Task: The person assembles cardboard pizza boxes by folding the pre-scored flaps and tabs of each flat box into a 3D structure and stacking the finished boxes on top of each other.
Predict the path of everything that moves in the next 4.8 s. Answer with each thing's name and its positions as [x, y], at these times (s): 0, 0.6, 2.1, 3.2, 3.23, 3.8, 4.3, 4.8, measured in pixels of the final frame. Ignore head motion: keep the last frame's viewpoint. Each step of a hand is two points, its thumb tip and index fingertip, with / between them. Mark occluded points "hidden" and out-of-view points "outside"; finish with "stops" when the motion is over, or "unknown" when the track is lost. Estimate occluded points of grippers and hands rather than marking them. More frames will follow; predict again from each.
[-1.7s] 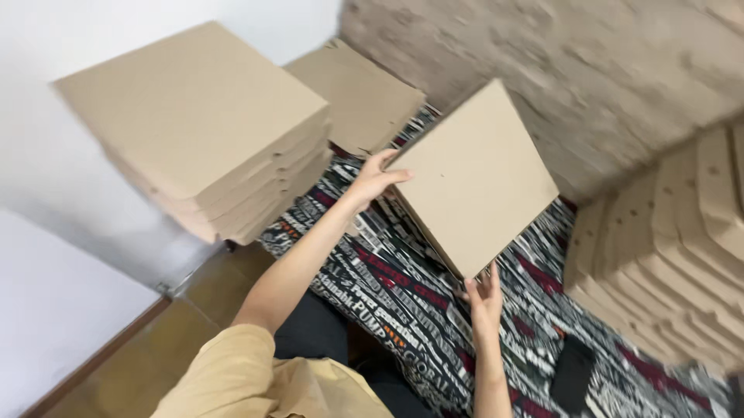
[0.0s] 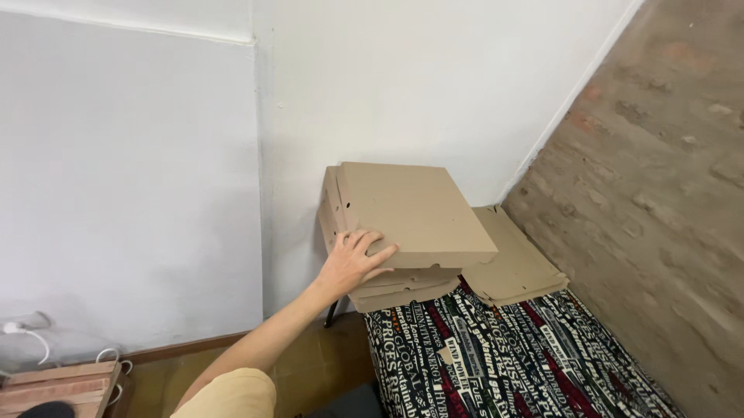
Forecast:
closed cardboard pizza box: [409, 212] [444, 224] stops
cardboard pizza box base: [511, 258] [511, 258] [502, 250] [664, 377] [670, 382] [645, 407] [648, 386] [618, 351]
left hand: [387, 269]/[397, 247] [379, 263]/[387, 241] [493, 295]/[491, 298] [654, 396]/[668, 397] [653, 391]/[669, 393] [675, 412]/[737, 387] [703, 398]/[712, 409] [714, 400]/[729, 411]

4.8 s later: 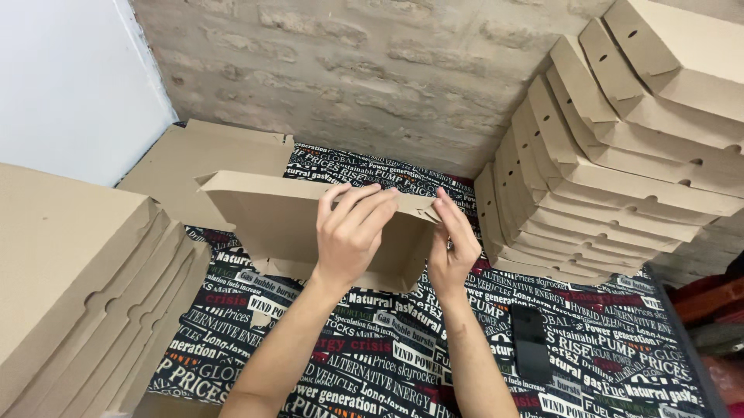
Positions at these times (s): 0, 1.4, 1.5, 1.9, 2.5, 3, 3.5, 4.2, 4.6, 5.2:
cardboard pizza box base: [325, 232] [372, 211] [367, 209] [364, 208] [366, 213] [363, 215] [346, 208] [366, 223] stops
left hand: [397, 198]/[407, 198] [287, 174]/[289, 159] [283, 176]/[281, 154] [337, 183]/[338, 163] [357, 186]/[354, 168] [357, 186]/[355, 171] [326, 186]/[334, 173] [266, 185]/[276, 165] [266, 181]/[277, 163] [273, 182]/[282, 165]
right hand: [440, 215]/[432, 197] [479, 203]/[488, 184] [470, 203]/[477, 184] [455, 209]/[442, 190] [457, 211]/[443, 192] [445, 221]/[446, 179] [437, 214]/[468, 175] [470, 204]/[467, 189] [464, 207]/[459, 187] [445, 226]/[446, 199]

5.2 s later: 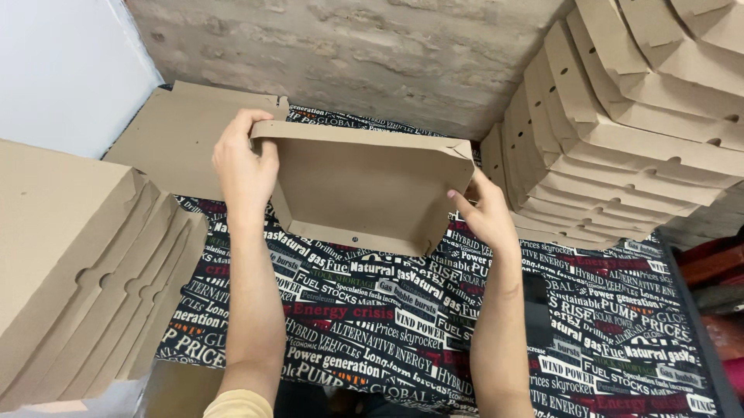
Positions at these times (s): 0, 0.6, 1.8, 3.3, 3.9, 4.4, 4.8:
cardboard pizza box base: [360, 188] [363, 143] [355, 178] [362, 108] [424, 88] [382, 196] [381, 175]
left hand: [265, 148]/[274, 129] [254, 136]/[267, 130] [269, 143]/[273, 132] [295, 150]/[289, 146] [345, 162]/[342, 144] [314, 147]/[306, 125] [306, 165]/[299, 149]
right hand: [451, 192]/[451, 163] [485, 181]/[486, 159] [468, 176]/[472, 136] [465, 175]/[479, 160] [459, 176]/[491, 151] [463, 191]/[470, 167] [378, 225]/[381, 194]

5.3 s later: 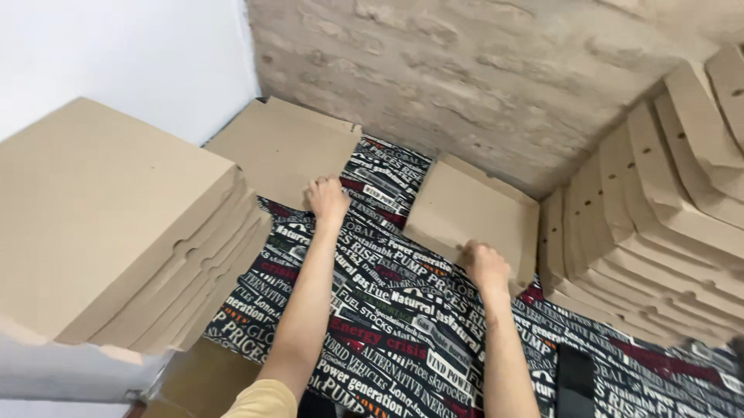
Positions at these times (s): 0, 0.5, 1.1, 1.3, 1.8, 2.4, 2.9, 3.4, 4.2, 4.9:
cardboard pizza box base: [474, 218] [472, 213] [492, 210] stops
cardboard pizza box lid: [285, 151] [281, 147] [378, 172] [412, 199] [420, 238] [446, 237] [432, 234] [482, 209] [469, 224] [445, 221]
left hand: [348, 195]/[341, 192] [321, 193]/[316, 193] [417, 185]/[417, 184] [451, 210]/[451, 207] [426, 218]/[430, 210] [434, 212]/[446, 221] [405, 209]/[437, 196] [347, 156]/[359, 143] [376, 162]/[369, 155] [352, 156]/[359, 153]
right hand: [470, 271]/[462, 261] [444, 253]/[445, 246] [427, 248]/[459, 211] [456, 240]/[474, 212] [479, 244]/[483, 225] [499, 250]/[492, 218] [484, 257]/[506, 206] [542, 241]/[569, 225] [533, 242]/[528, 220] [514, 242]/[537, 212]

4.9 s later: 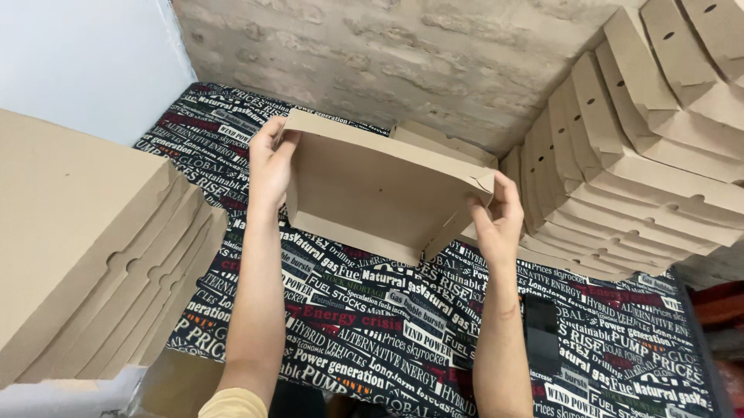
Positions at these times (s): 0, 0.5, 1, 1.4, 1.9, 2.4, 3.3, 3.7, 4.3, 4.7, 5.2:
cardboard pizza box lid: [381, 188] [355, 143] [368, 130] [357, 75] [447, 91] [386, 157] [336, 211] [354, 215] [369, 186] [447, 159] [452, 180]
left hand: [296, 133]/[303, 130] [245, 125]/[242, 112] [271, 130]/[243, 116] [268, 124]/[250, 125] [397, 176]/[394, 184] [434, 238]/[450, 226] [412, 190]/[424, 190] [344, 176]/[350, 148] [275, 155]/[275, 143] [361, 159]/[368, 133] [403, 182]/[400, 163]
right hand: [470, 202]/[488, 169] [458, 206]/[456, 189] [473, 195]/[477, 173] [443, 204]/[454, 175] [507, 194]/[511, 200] [493, 195]/[487, 187] [443, 212]/[445, 169] [453, 217]/[465, 164] [472, 211]/[480, 173] [530, 218]/[551, 184] [503, 221]/[520, 209]

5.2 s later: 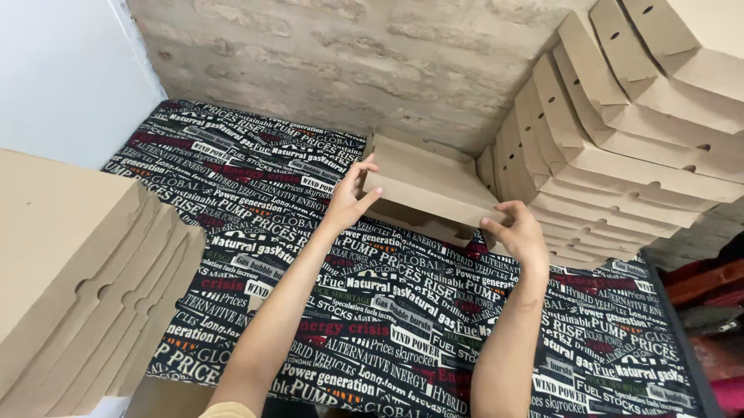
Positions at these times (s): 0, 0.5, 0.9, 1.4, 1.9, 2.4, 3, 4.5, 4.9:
closed cardboard pizza box: [46, 244] [46, 244] [46, 244] [46, 244] [46, 244] [46, 244] [46, 244] [46, 244] [46, 286]
cardboard pizza box base: [421, 221] [421, 221] [417, 216] [392, 182] [361, 191] [273, 209] outside outside outside
cardboard pizza box lid: [430, 183] [423, 175] [420, 177] [399, 150] [360, 165] [289, 164] outside outside outside
stack of cardboard pizza boxes: [105, 304] [105, 304] [105, 304] [105, 304] [105, 304] [105, 304] [105, 304] [63, 298] [92, 276]
left hand: [382, 189]/[378, 171] [373, 200]/[373, 191] [369, 191]/[354, 184] [345, 181]/[338, 167] [295, 208]/[309, 179] [161, 208]/[179, 195] outside outside [10, 355]/[16, 354]
right hand: [483, 221]/[498, 207] [468, 230]/[475, 218] [463, 224]/[478, 216] [440, 222]/[448, 210] [400, 206]/[426, 185] [351, 210]/[350, 196] [5, 374]/outside [168, 256]/[189, 223] [179, 241]/[202, 219]

